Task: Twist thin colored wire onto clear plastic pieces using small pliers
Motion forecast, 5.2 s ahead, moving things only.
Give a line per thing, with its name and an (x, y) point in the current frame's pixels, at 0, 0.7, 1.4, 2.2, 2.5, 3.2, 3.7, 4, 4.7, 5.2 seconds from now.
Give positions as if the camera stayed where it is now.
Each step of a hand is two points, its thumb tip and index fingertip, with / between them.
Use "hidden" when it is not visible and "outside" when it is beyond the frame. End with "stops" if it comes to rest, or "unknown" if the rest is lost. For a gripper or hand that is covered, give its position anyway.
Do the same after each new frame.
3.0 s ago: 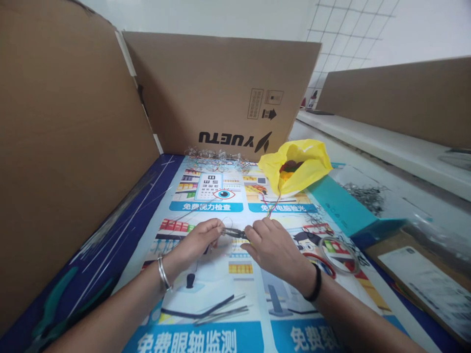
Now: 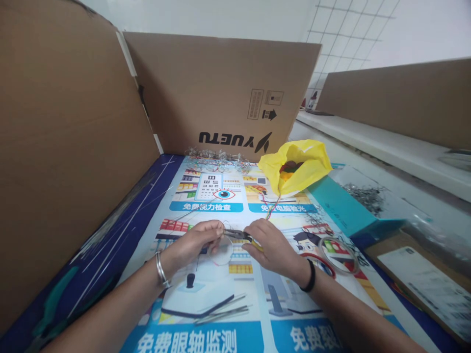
small yellow-handled pliers: (244, 236) (244, 238) (244, 237) (246, 226) (240, 232) (247, 227) (248, 227) (243, 230) (246, 228) (249, 236)
clear piece with thin wire loops: (223, 239) (224, 236) (224, 236) (218, 235) (224, 238) (226, 241) (234, 242) (235, 244) (235, 243) (227, 238)
left hand: (225, 231)/(222, 240) (226, 231)/(224, 239) (226, 228)/(222, 238) (216, 217)/(215, 223) (223, 225)/(222, 231) (226, 230)/(224, 236) (234, 240)/(231, 246) (237, 238)/(227, 249) (236, 239)/(227, 245) (229, 232)/(224, 238)
right hand: (244, 246)/(244, 237) (243, 247)/(247, 243) (242, 247)/(244, 241) (232, 248)/(244, 226) (229, 253)/(238, 230) (236, 255)/(241, 229) (244, 238)/(242, 237) (241, 243)/(239, 242) (243, 237)/(243, 241) (250, 244)/(253, 246)

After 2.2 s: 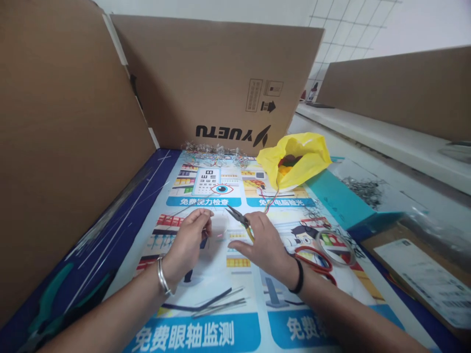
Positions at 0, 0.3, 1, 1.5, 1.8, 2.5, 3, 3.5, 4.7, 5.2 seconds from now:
small yellow-handled pliers: (244, 221) (238, 226) (245, 222) (246, 221) (241, 225) (243, 223) (247, 230) (251, 227) (247, 219) (242, 221)
clear piece with thin wire loops: (216, 229) (222, 233) (223, 236) (231, 237) (233, 238) (232, 237) (225, 232) (225, 230) (222, 232) (227, 235)
left hand: (213, 212)/(213, 218) (220, 220)/(220, 226) (223, 224)/(221, 231) (231, 234)/(228, 240) (234, 232)/(224, 243) (233, 234)/(225, 240) (227, 227)/(221, 233) (226, 229)/(220, 234) (221, 223)/(215, 230) (225, 227)/(220, 235)
right hand: (229, 242)/(241, 221) (226, 247)/(235, 224) (234, 250)/(239, 224) (241, 233)/(240, 232) (238, 237)/(237, 237) (241, 232)/(240, 235) (248, 238)/(250, 241) (250, 234)/(251, 234) (234, 243)/(244, 224) (234, 235)/(240, 229)

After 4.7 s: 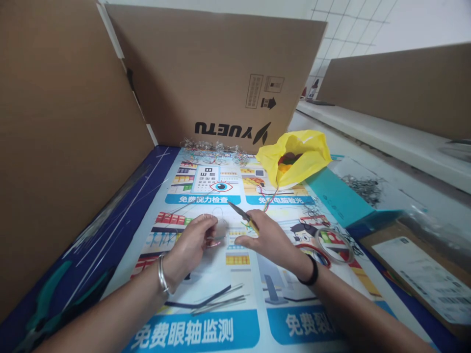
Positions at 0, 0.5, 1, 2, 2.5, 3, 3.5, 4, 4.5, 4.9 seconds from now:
small yellow-handled pliers: (246, 217) (242, 219) (236, 218) (249, 212) (235, 217) (235, 217) (234, 218) stops
clear piece with thin wire loops: (221, 229) (226, 233) (226, 233) (223, 216) (214, 221) (217, 222) (216, 222) (218, 224) (216, 223) (214, 225)
left hand: (220, 220)/(214, 227) (225, 225)/(219, 232) (225, 225)/(218, 233) (217, 211)/(214, 213) (212, 216)/(210, 219) (213, 213)/(209, 218) (212, 214)/(208, 219) (216, 218)/(212, 222) (216, 218)/(209, 222) (214, 217)/(206, 220)
right hand: (234, 240)/(243, 222) (233, 233)/(239, 227) (227, 239)/(234, 222) (247, 216)/(251, 224) (234, 221)/(240, 230) (232, 221)/(240, 230) (232, 224)/(239, 231) (231, 226)/(238, 232) (232, 225)/(238, 233) (232, 234)/(234, 225)

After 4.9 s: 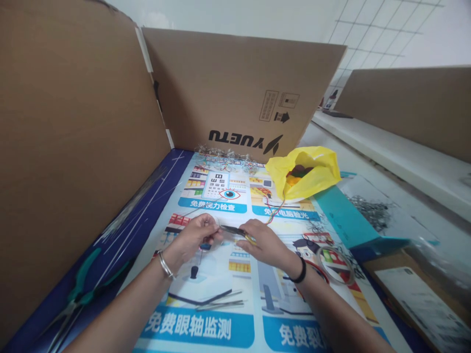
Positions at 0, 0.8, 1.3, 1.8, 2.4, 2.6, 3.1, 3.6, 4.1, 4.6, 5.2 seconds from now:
left hand: (222, 226)/(215, 227) (220, 227)/(215, 226) (221, 226)/(215, 227) (221, 224)/(215, 225) (222, 228)/(215, 227) (222, 228)/(215, 226) (220, 225)/(215, 225) (218, 222)/(215, 224) (216, 217)/(215, 224) (206, 212)/(209, 221) (214, 218)/(215, 216)
right hand: (237, 243)/(239, 234) (238, 243)/(241, 237) (238, 242)/(242, 237) (238, 242)/(241, 238) (237, 245)/(240, 242) (237, 244)/(240, 241) (237, 244)/(239, 238) (239, 239)/(241, 237) (238, 238)/(240, 240) (237, 235)/(240, 238) (241, 231)/(242, 232)

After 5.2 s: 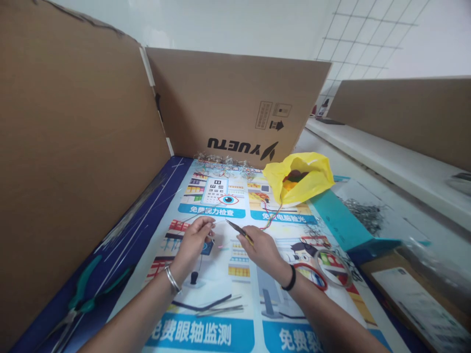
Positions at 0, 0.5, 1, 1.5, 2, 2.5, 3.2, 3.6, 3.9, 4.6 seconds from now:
small yellow-handled pliers: (242, 231) (239, 234) (240, 232) (239, 233) (242, 225) (237, 231) (232, 235) (233, 235) (240, 229) (246, 229)
clear piece with thin wire loops: (214, 232) (216, 234) (217, 235) (217, 234) (229, 242) (229, 243) stops
left hand: (213, 223)/(215, 221) (216, 226)/(214, 233) (218, 227)/(215, 236) (216, 227)/(215, 238) (225, 241)/(221, 252) (226, 238)/(225, 248) (222, 237)/(225, 241) (224, 237)/(225, 242) (227, 234)/(226, 231) (227, 240)/(224, 230)
right hand: (240, 236)/(241, 237) (238, 239)/(239, 238) (238, 237)/(241, 243) (237, 239)/(241, 244) (238, 234)/(238, 231) (236, 239)/(232, 238) (235, 241)/(229, 240) (236, 241)/(229, 239) (239, 235)/(235, 233) (244, 233)/(241, 229)

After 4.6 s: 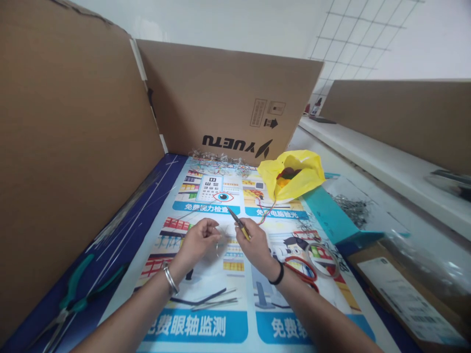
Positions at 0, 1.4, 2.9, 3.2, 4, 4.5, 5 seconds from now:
small yellow-handled pliers: (240, 225) (238, 224) (224, 243) (220, 242) (227, 229) stops
clear piece with thin wire loops: (222, 240) (224, 241) (187, 218) (177, 215) (192, 220) (204, 230) (207, 230)
short thin dark wire: (185, 215) (185, 215) (183, 214) (173, 209) (191, 215) (202, 229) (204, 229)
left hand: (222, 236)/(218, 226) (222, 234)/(216, 236) (187, 207)/(187, 214) (177, 203)/(178, 208) (194, 211)/(192, 217) (205, 221)/(204, 229) (206, 221)/(207, 229)
right hand: (239, 229)/(235, 225) (235, 235)/(234, 231) (221, 250)/(229, 247) (216, 250)/(223, 244) (226, 237)/(232, 233) (228, 235)/(231, 230) (225, 234)/(226, 234)

